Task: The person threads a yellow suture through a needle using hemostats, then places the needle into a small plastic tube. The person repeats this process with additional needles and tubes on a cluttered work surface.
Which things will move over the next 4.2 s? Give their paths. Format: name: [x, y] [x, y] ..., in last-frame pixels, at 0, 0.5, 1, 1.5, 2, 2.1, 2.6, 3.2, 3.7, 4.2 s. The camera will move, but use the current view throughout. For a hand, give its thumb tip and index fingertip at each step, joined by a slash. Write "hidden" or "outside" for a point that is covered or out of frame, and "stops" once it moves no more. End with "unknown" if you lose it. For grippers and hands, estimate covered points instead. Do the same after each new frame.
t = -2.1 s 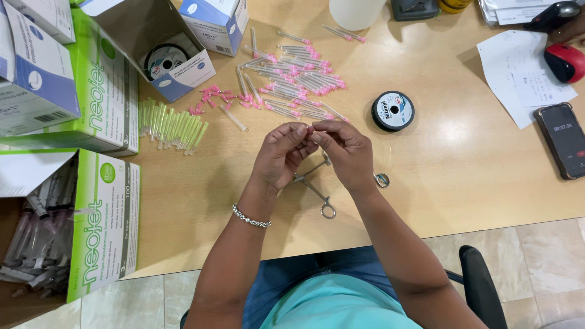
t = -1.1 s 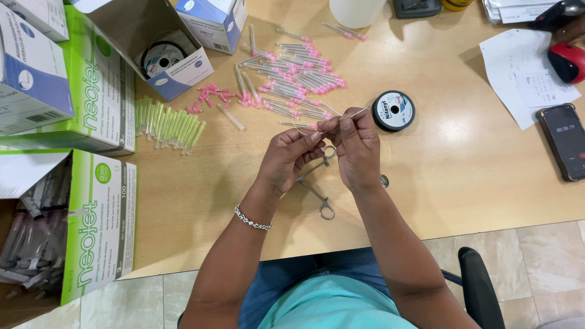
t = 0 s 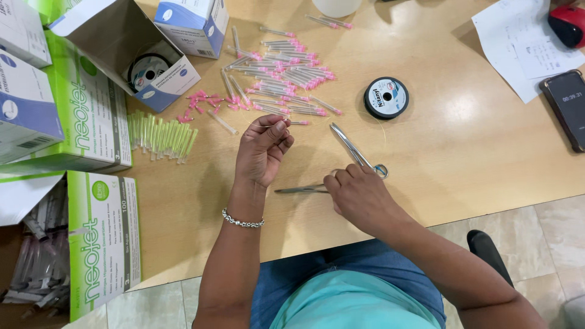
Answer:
steel hemostat forceps: [315, 189] [318, 199] [317, 198] [322, 181] [314, 156] [314, 149] [314, 144] stops
thin metal needle shaft: hidden [286, 91] [300, 136] [292, 135] [283, 134] [273, 134] [303, 158] [307, 159] [309, 158] [303, 158]
yellow suture thread: hidden [276, 121] [270, 122] [267, 122] [261, 123] [260, 124] [264, 132] stops
right hand: [337, 200]/[336, 185] [346, 209]/[333, 187] [344, 203]/[331, 181] [349, 197]/[348, 181] [310, 192]/[337, 173] [311, 185]/[336, 163] [308, 174]/[333, 155] [310, 167]/[334, 151] stops

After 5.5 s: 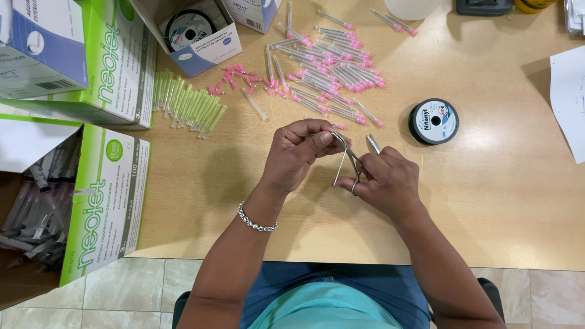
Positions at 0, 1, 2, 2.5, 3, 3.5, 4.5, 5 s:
steel hemostat forceps: [351, 156] [351, 157] [338, 183] stops
thin metal needle shaft: [339, 170] [329, 157] [331, 120] [331, 102] [397, 101] hidden hidden hidden
pink plastic needle hub: [331, 133] [331, 134] [301, 108] [329, 125] [344, 134] [332, 126] [307, 106] [337, 130]
yellow suture thread: [306, 126] hidden [273, 118] [314, 122] [357, 127] [416, 119] [240, 136] [294, 145]
left hand: [331, 134]/[336, 132] [331, 134]/[337, 132] [296, 108]/[304, 107] [324, 125]/[330, 125] [337, 136]/[341, 135] [325, 128]/[326, 123] [298, 106]/[300, 102] [335, 129]/[333, 121]
right hand: [335, 180]/[363, 171] [334, 183]/[364, 171] [348, 224]/[360, 177] [344, 168]/[347, 152] [380, 121]/[380, 127] [484, 118]/[496, 117] [455, 118]/[453, 118] [340, 130]/[341, 126]

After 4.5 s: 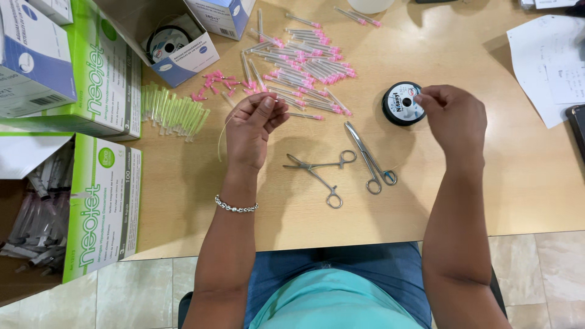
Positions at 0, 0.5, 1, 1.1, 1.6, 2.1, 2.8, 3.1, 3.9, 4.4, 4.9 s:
thin metal needle shaft: hidden hidden hidden hidden hidden [368, 122] [371, 91] [372, 74] [330, 106] [332, 130] [337, 130]
pink plastic needle hub: [275, 97] [307, 117] [190, 87] [200, 85] [261, 116] stops
yellow suture thread: [222, 135] [273, 137] [345, 119] [350, 116] [375, 128] [399, 139] [387, 137] [378, 132] [344, 115] [330, 104] [363, 99]
left hand: [271, 101]/[273, 98] [308, 118]/[307, 112] [192, 90]/[196, 85] [202, 86]/[198, 79] [245, 100]/[237, 84] [247, 96]/[239, 84] [278, 100]/[272, 90] [340, 106]/[334, 91] [329, 122]/[328, 113] [332, 133]/[333, 128] [335, 138]/[337, 132]
right hand: [422, 97]/[420, 98] [313, 119]/[314, 115] [365, 98]/[365, 98] [365, 98]/[367, 97] [360, 101]/[359, 97] [396, 112]/[399, 105] [375, 105]/[383, 106] [394, 83]/[400, 84] [354, 116]/[358, 114] [344, 109]/[339, 111] [343, 113]/[345, 115]

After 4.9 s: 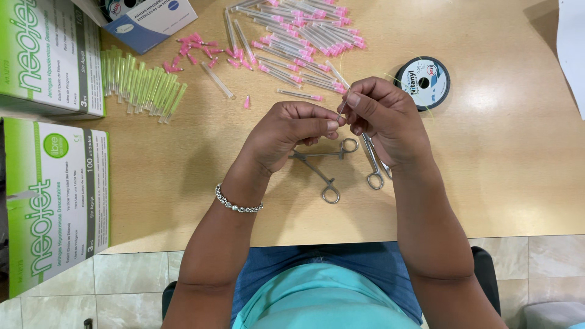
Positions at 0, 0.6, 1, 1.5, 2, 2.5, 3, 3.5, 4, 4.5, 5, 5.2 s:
thin metal needle shaft: [340, 117] [342, 120] [338, 122] [336, 122] [332, 126] [329, 127] [329, 128] [329, 126] [329, 130] [330, 124] [329, 130] [329, 131]
yellow suture thread: [375, 79] [367, 87] [372, 89] [362, 89] [355, 78] [352, 76] [359, 84] [358, 85] [354, 78] [352, 72] [366, 83] [366, 83]

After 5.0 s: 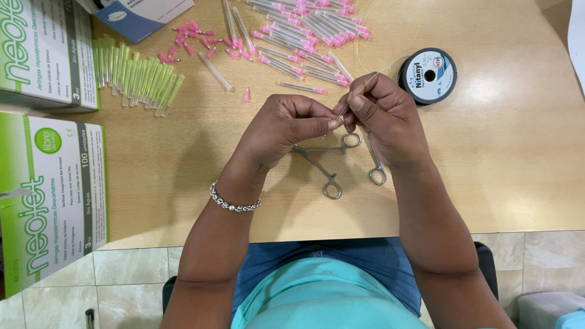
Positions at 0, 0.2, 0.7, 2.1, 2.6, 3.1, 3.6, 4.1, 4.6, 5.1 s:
steel hemostat forceps: [318, 158] [318, 158] [318, 158] [345, 171] [336, 117] stops
thin metal needle shaft: [334, 124] [334, 125] [334, 127] [310, 85] [331, 90] [334, 93] stops
yellow suture thread: [373, 75] [373, 75] [369, 71] [329, 25] [359, 48] [348, 50] [348, 58] [350, 57] [359, 57] [364, 39]
left hand: [337, 129]/[337, 120] [336, 129]/[337, 120] [339, 131]/[339, 122] [312, 89]/[314, 82] [327, 100]/[330, 88] [328, 109]/[334, 91] [324, 108]/[331, 91] [325, 105]/[330, 91] [325, 95]/[331, 87] [328, 103]/[334, 92]
right hand: [352, 95]/[353, 98] [353, 96]/[354, 99] [351, 99]/[352, 102] [354, 186]/[361, 169] [379, 153]/[327, 152] [388, 150]/[332, 157] [369, 145]/[341, 164] [359, 144]/[344, 169] [386, 146]/[328, 165] [384, 137]/[345, 169]

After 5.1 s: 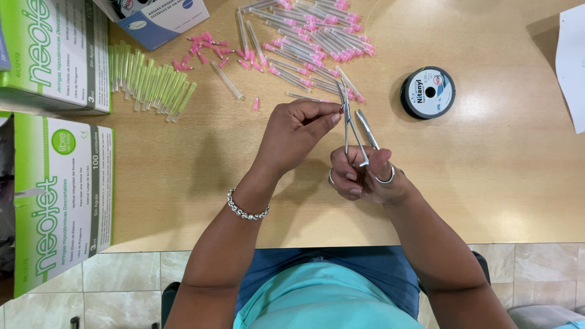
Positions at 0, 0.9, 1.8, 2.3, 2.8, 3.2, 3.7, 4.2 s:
yellow suture thread: [375, 57] [386, 52] [388, 95] [384, 84] [384, 81] [375, 65] [376, 68] [379, 71]

